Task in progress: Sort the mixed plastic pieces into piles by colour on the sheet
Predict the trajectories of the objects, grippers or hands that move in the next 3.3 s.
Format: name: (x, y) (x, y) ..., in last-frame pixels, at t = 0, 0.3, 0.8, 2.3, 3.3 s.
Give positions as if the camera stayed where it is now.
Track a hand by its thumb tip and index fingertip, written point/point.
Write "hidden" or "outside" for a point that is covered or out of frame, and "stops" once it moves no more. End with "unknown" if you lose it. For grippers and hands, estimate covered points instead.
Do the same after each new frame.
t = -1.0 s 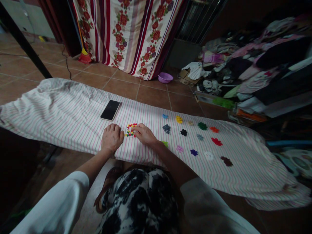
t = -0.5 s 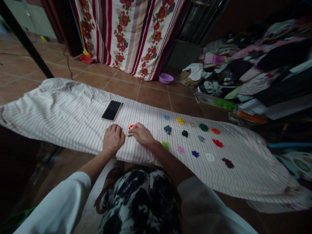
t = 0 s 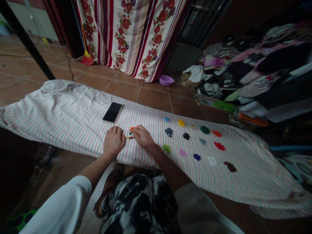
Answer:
right hand: (133, 132)/(129, 132) (136, 130)/(133, 129) (134, 131)/(131, 131) (129, 129)/(128, 130) (142, 131)/(136, 129)

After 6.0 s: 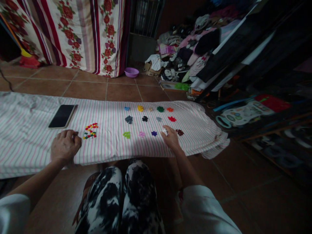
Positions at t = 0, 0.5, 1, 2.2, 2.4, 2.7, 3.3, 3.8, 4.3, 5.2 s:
small white plastic pieces: hidden hidden hidden hidden hidden hidden (91, 136) (93, 135) (96, 134) (119, 130)
right hand: (162, 132)/(162, 128) (163, 131)/(161, 129) (163, 131)/(161, 128) (113, 132)/(109, 131) (97, 138)/(93, 139) (95, 137)/(91, 137) (92, 137)/(91, 136) (94, 135)/(94, 135) (97, 135)/(94, 134) (121, 131)/(118, 130)

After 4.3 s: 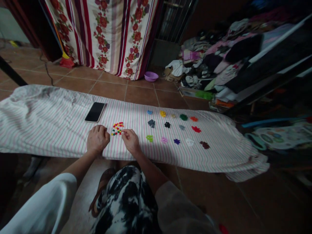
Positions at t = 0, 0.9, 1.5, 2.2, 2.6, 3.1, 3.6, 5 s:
small white plastic pieces: (123, 133) (146, 133) (190, 143) (190, 144) (190, 142) hidden hidden hidden
right hand: (123, 134)/(120, 133) (147, 135)/(144, 132) (190, 144)/(190, 143) (190, 146)/(191, 144) (189, 144)/(191, 141) (189, 144)/(191, 141) (188, 143)/(191, 140) (125, 134)/(121, 132)

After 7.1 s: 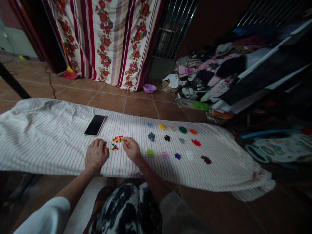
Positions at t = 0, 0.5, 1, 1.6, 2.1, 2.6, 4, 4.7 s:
small yellow plastic piece: (122, 140) (155, 131) (167, 125) (164, 126) hidden hidden hidden hidden
right hand: (124, 144)/(121, 141) (155, 133)/(153, 130) (168, 127)/(166, 124) (166, 129)/(162, 124) unknown

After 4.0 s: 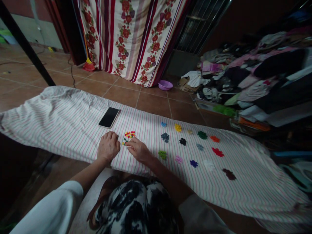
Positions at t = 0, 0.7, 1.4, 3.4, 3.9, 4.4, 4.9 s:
small white plastic pieces: hidden (124, 139) (124, 139) (217, 173) (216, 171) (216, 170) (184, 151)
right hand: (129, 146)/(125, 146) (126, 143)/(122, 141) (127, 142)/(123, 141) (219, 176)/(217, 172) (218, 174)/(215, 169) (221, 176)/(217, 170) (187, 156)/(182, 151)

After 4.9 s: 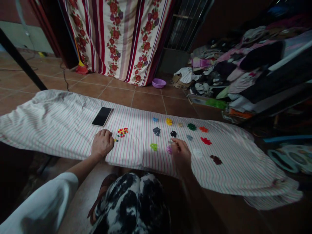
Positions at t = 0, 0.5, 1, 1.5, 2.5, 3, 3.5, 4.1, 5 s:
small white plastic pieces: (172, 140) (115, 145) (123, 134) (122, 135) (127, 130) (125, 126) (124, 128) (122, 128) (125, 124)
right hand: (174, 145)/(170, 141) (120, 147)/(113, 146) (126, 136)/(121, 134) (124, 136)/(121, 135) (130, 131)/(125, 129) (127, 127)/(123, 126) (125, 129)/(123, 128) (124, 129)/(121, 128) (125, 125)/(124, 125)

